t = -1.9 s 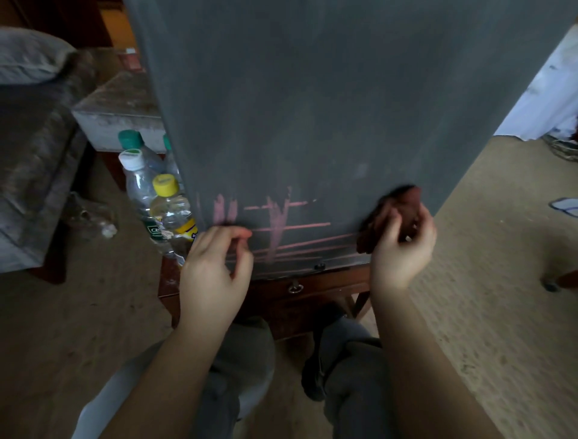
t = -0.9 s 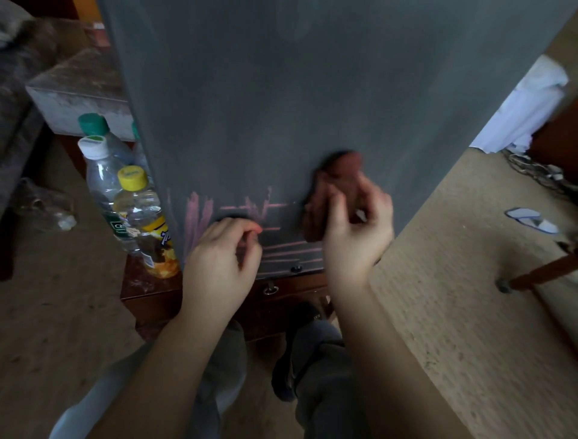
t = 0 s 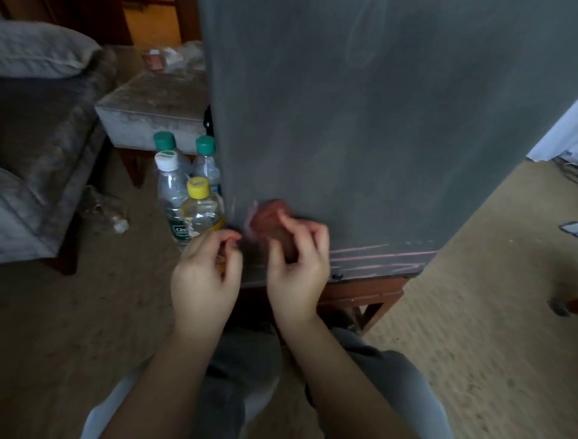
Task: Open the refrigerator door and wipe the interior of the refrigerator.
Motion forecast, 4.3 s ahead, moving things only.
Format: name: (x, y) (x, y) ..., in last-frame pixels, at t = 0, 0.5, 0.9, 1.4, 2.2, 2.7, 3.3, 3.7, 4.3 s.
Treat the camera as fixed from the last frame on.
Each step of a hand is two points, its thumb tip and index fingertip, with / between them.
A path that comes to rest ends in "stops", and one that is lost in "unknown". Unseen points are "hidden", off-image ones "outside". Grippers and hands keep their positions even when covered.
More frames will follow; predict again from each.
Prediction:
reddish-brown cleaning cloth: (271, 226) (325, 213) (238, 159) (240, 269) (226, 249) (369, 216) (250, 284) (348, 247) (355, 258)
left hand: (228, 243)/(237, 238) (207, 239)/(215, 233) (187, 242)/(198, 234) (202, 242)/(206, 230) (202, 247)/(210, 235) (196, 238)/(205, 229) (214, 247)/(219, 240) (222, 249)/(227, 241) (233, 250)/(236, 255)
right hand: (279, 238)/(282, 212) (328, 223)/(337, 198) (260, 175)/(250, 141) (256, 270)/(242, 252) (236, 263)/(234, 239) (374, 222)/(391, 205) (257, 302)/(246, 283) (357, 255)/(360, 239) (362, 267)/(359, 248)

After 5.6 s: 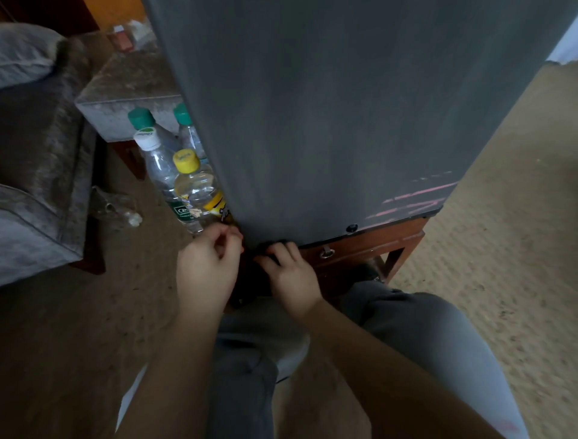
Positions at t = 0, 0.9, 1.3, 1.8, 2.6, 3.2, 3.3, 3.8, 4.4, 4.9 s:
reddish-brown cleaning cloth: (260, 261) (312, 258) (419, 228) (366, 240) (448, 183) (433, 189) (413, 211) (419, 183) (402, 192) (384, 194)
left hand: (233, 231)/(238, 234) (307, 229)/(301, 238) (346, 226)/(344, 232) (356, 226)/(351, 232) (353, 221)/(348, 228) (355, 224)/(351, 230) (352, 224)/(349, 231) (362, 227)/(358, 228) (360, 228)/(356, 228) (358, 229)/(351, 229)
right hand: (269, 272)/(259, 256) (326, 257)/(316, 245) (425, 228)/(423, 217) (379, 242)/(373, 229) (462, 187)/(461, 175) (446, 188)/(447, 176) (423, 217)/(418, 205) (434, 187)/(431, 179) (412, 202)/(407, 191) (398, 201)/(389, 185)

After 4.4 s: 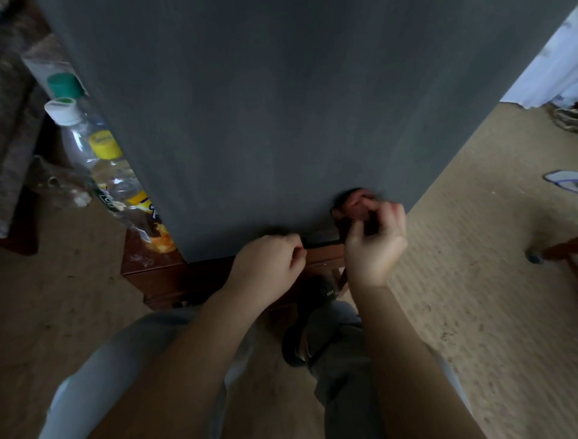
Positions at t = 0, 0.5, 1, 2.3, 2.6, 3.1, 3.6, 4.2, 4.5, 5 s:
reddish-brown cleaning cloth: (354, 212) (335, 211) (387, 227) (374, 163) (396, 155) (285, 147) (206, 157) (199, 244) (153, 46) outside
left hand: (306, 244)/(303, 243) (303, 245)/(298, 244) (314, 244)/(311, 245) (274, 246)/(273, 242) (257, 249)/(262, 247) (217, 242)/(223, 236) (133, 250)/(146, 240) (138, 235)/(149, 222) (125, 232)/(137, 220) (83, 132)/(85, 107)
right hand: (363, 223)/(359, 211) (348, 221)/(341, 203) (394, 237)/(390, 223) (341, 183)/(371, 139) (375, 185)/(396, 137) (257, 186)/(265, 127) (227, 178)/(209, 141) (225, 246)/(199, 231) (202, 81)/(151, 13) outside

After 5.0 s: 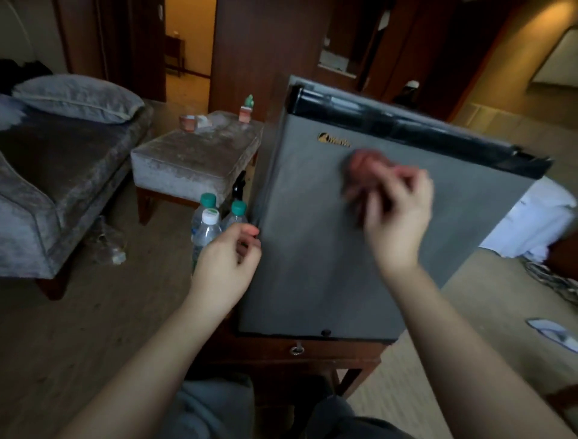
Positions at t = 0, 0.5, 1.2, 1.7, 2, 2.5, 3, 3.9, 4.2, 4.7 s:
reddish-brown cleaning cloth: (364, 177) (328, 154) (332, 105) (435, 149) outside hidden outside outside outside outside
gray mini refrigerator door: (366, 231) (366, 231) (370, 234) (398, 299) (445, 421) outside outside outside outside outside
left hand: (255, 242)/(258, 231) (245, 211)/(251, 199) (290, 195)/(270, 179) (249, 221)/(268, 220) (480, 281)/(531, 278) outside outside outside outside outside
right hand: (379, 192)/(372, 164) (351, 174)/(335, 145) (341, 110)/(339, 91) (445, 139)/(431, 113) outside unknown

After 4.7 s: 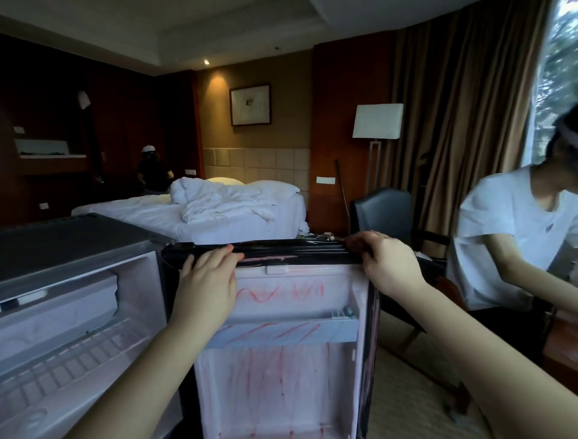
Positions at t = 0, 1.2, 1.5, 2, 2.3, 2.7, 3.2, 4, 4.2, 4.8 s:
reddish-brown cleaning cloth: (358, 244) (258, 240) (232, 244) (265, 239) (281, 243) (216, 269) (201, 283) (217, 281) (262, 276) (226, 283)
gray mini refrigerator door: (278, 342) (268, 325) (272, 321) (269, 321) (268, 319) (268, 317) (274, 316) (280, 328) (276, 333) (280, 337)
left hand: (229, 274)/(236, 263) (148, 260)/(182, 238) (142, 253)/(178, 240) (145, 252)/(179, 240) (152, 253)/(184, 235) (160, 252)/(190, 234) (214, 235)/(211, 250) (212, 240)/(215, 244) (209, 241)/(214, 243) (151, 251)/(187, 241)
right hand: (365, 252)/(348, 242) (227, 258)/(211, 244) (199, 272)/(183, 254) (256, 259)/(234, 244) (291, 251)/(273, 224) (229, 274)/(217, 264) (204, 274)/(199, 270) (228, 276)/(229, 273) (265, 269)/(265, 262) (171, 268)/(165, 258)

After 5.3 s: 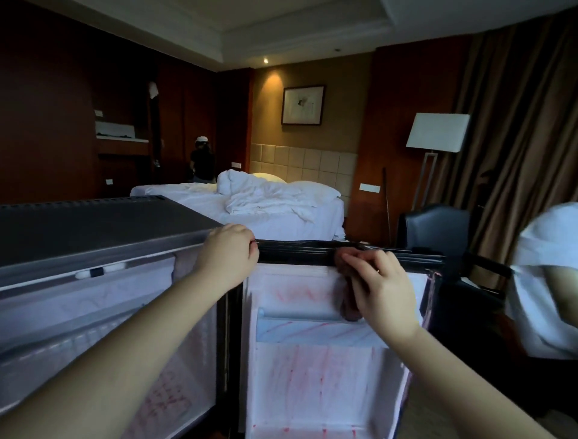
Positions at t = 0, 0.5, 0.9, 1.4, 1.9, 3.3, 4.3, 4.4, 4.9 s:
reddish-brown cleaning cloth: (348, 281) (383, 287) (359, 298) (349, 303) (439, 328) (454, 365) (456, 380) (467, 360) (468, 368)
gray mini refrigerator door: (327, 344) (332, 344) (328, 354) (326, 363) (325, 367) (326, 360) (324, 369) (322, 372) (323, 374)
left hand: (249, 238)/(253, 237) (336, 241)/(334, 241) (336, 245)/(338, 248) (335, 247)/(336, 252) (334, 248)/(333, 255) (435, 269)/(420, 263) (464, 292)/(428, 274) (469, 300)/(431, 273) (473, 300)/(433, 275)
right hand: (357, 269)/(349, 253) (391, 281)/(385, 259) (371, 292)/(360, 277) (360, 295)/(351, 284) (458, 310)/(452, 290) (466, 353)/(450, 329) (472, 370)/(449, 349) (490, 350)/(461, 323) (496, 364)/(464, 332)

